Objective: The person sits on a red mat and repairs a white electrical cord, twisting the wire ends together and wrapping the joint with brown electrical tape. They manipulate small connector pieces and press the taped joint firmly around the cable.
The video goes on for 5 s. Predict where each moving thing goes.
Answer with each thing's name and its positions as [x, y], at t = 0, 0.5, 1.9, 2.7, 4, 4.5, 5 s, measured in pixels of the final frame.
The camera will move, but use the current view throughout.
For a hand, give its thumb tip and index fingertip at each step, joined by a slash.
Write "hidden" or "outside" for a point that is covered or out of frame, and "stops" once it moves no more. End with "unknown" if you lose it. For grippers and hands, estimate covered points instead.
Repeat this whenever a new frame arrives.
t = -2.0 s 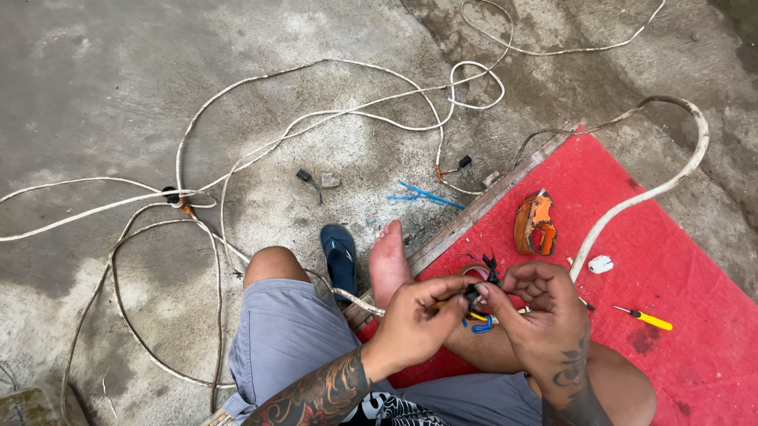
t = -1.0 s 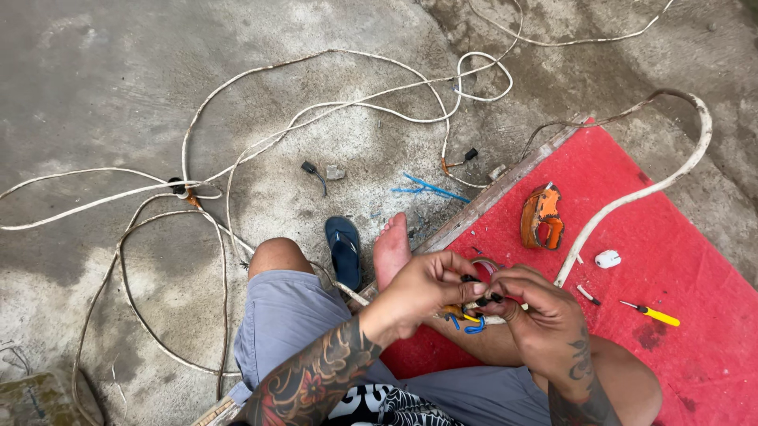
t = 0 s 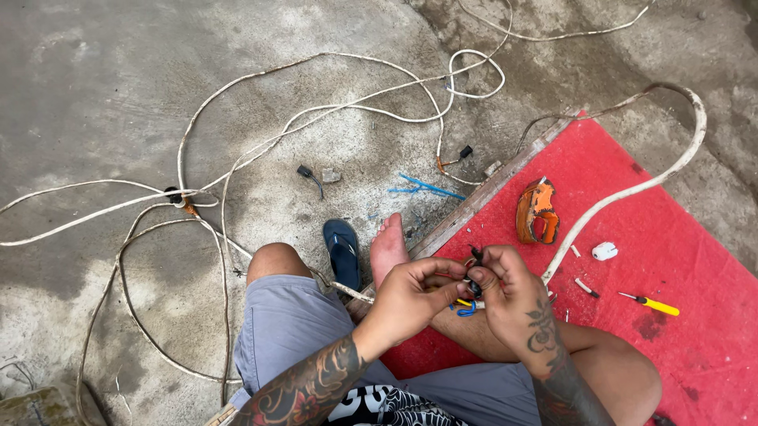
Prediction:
white electrical cord with spliced joint: [471, 298] [465, 296] [462, 312] [456, 321] [453, 243] [443, 249] [446, 257]
left hand: [461, 286]/[466, 268] [455, 285]/[458, 272] [458, 293]/[461, 296] [457, 298]/[460, 291] [440, 239]/[459, 231] [444, 293]/[445, 236] [452, 302]/[469, 239]
right hand: [475, 269]/[480, 258] [478, 299]/[474, 270] [470, 298]/[499, 247] [497, 301]/[469, 281] [482, 252]/[469, 226] [477, 256]/[457, 232] [482, 261]/[462, 237]

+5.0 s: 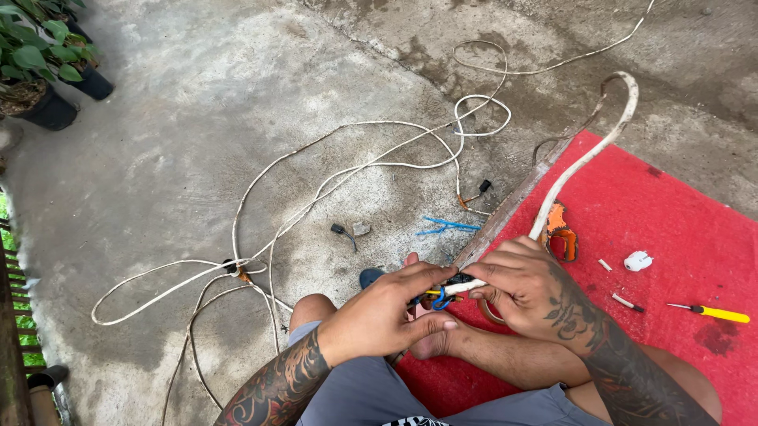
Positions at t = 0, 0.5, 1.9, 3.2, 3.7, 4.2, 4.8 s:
white electrical cord with spliced joint: [450, 288] [448, 285] [481, 322] [483, 292] [478, 301] [510, 328] [502, 312]
left hand: [457, 328]/[462, 267] [435, 301]/[455, 269] [460, 297]/[495, 313] [471, 271]/[490, 282] [456, 309]/[482, 303] [488, 338]/[510, 332] [493, 323]/[506, 313]
right hand: [490, 288]/[465, 268] [486, 286]/[461, 266] [497, 341]/[489, 300] [500, 298]/[492, 276] [498, 295]/[482, 283] [530, 326]/[514, 311] [559, 306]/[601, 266]

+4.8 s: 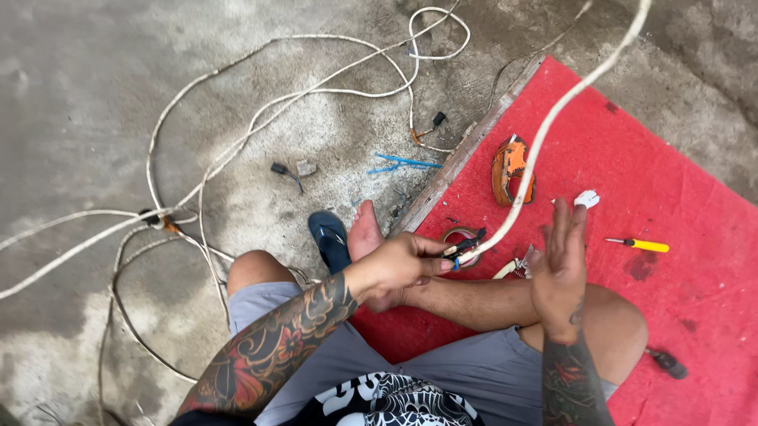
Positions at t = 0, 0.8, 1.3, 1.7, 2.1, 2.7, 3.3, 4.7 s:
white electrical cord with spliced joint: [458, 254] [406, 263] [422, 237] [427, 228] [447, 239] [415, 235] [415, 217] [427, 223]
roll of brown tape: [459, 245] [454, 246] [452, 246] [450, 281] [450, 290] [417, 291] [403, 297] [415, 294]
left hand: [449, 266]/[461, 255] [393, 271]/[409, 261] [405, 241]/[413, 233] [427, 236]/[434, 222] [437, 248]/[442, 230] [408, 241]/[417, 224] [402, 223]/[413, 207] [419, 235]/[430, 219]
right hand: [515, 248]/[558, 206] [438, 257]/[432, 230] [449, 246]/[476, 252] [452, 271]/[478, 267] [458, 295]/[473, 300] [411, 330]/[427, 285] [427, 335]/[420, 312] [438, 318]/[428, 293]

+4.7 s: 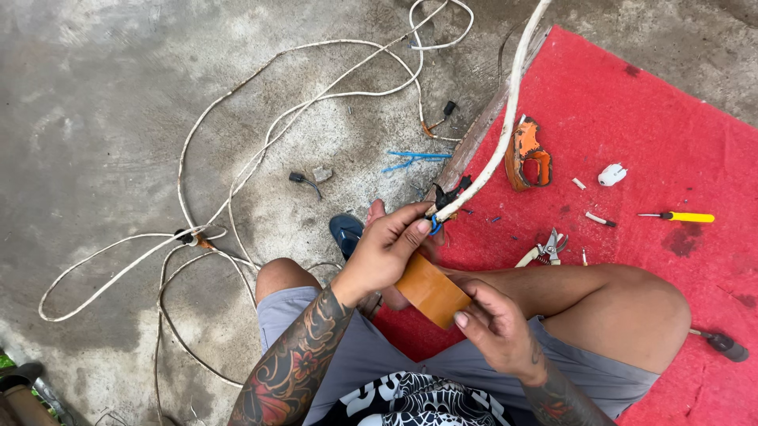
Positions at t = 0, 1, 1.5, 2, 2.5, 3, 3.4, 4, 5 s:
white electrical cord with spliced joint: [437, 218] [434, 227] [448, 235] [453, 235] [465, 221] [490, 245] [478, 233] [482, 255] [486, 292]
roll of brown tape: [432, 291] [424, 301] [424, 311] [423, 310] [464, 285] [486, 296] [486, 284] [528, 302] [517, 320]
left hand: [429, 231]/[440, 214] [430, 237]/[436, 219] [441, 243]/[450, 225] [445, 244]/[454, 225] [459, 233]/[457, 214] [483, 256]/[484, 233] [475, 242]/[469, 218] [479, 267]/[482, 249] [488, 279]/[486, 273]
right hand: [459, 313]/[447, 288] [452, 331]/[443, 299] [464, 326]/[447, 304] [458, 319]/[453, 295] [480, 290]/[496, 272] [511, 289]/[515, 285] [506, 307]/[529, 280] [561, 315]/[550, 294] [534, 342]/[535, 323]

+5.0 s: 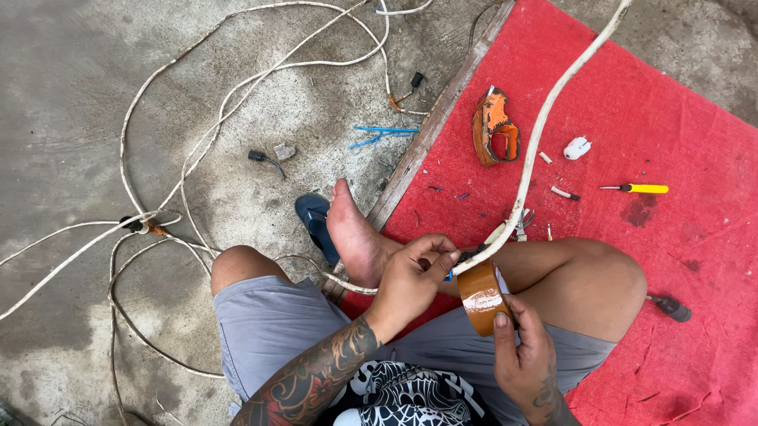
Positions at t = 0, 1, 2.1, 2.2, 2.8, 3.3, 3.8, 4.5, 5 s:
white electrical cord with spliced joint: [455, 270] [470, 269] [429, 229] [440, 236] [447, 258] [424, 198] [387, 191] [421, 195] [429, 197]
roll of brown tape: [484, 296] [497, 295] [477, 293] [477, 283] [473, 282] [450, 230] [414, 224] [430, 223] [434, 220]
left hand: [456, 256]/[454, 250] [471, 294]/[473, 276] [430, 253]/[433, 241] [431, 253]/[436, 241] [439, 275]/[448, 268] [418, 221]/[422, 215] [389, 210]/[388, 200] [407, 203]/[405, 204] [417, 203]/[404, 189]
right hand: [501, 316]/[502, 297] [501, 310]/[510, 291] [487, 310]/[494, 287] [485, 308]/[494, 285] [464, 298]/[482, 277] [436, 243]/[458, 216] [407, 243]/[427, 203] [421, 235]/[434, 201] [419, 232]/[427, 200]

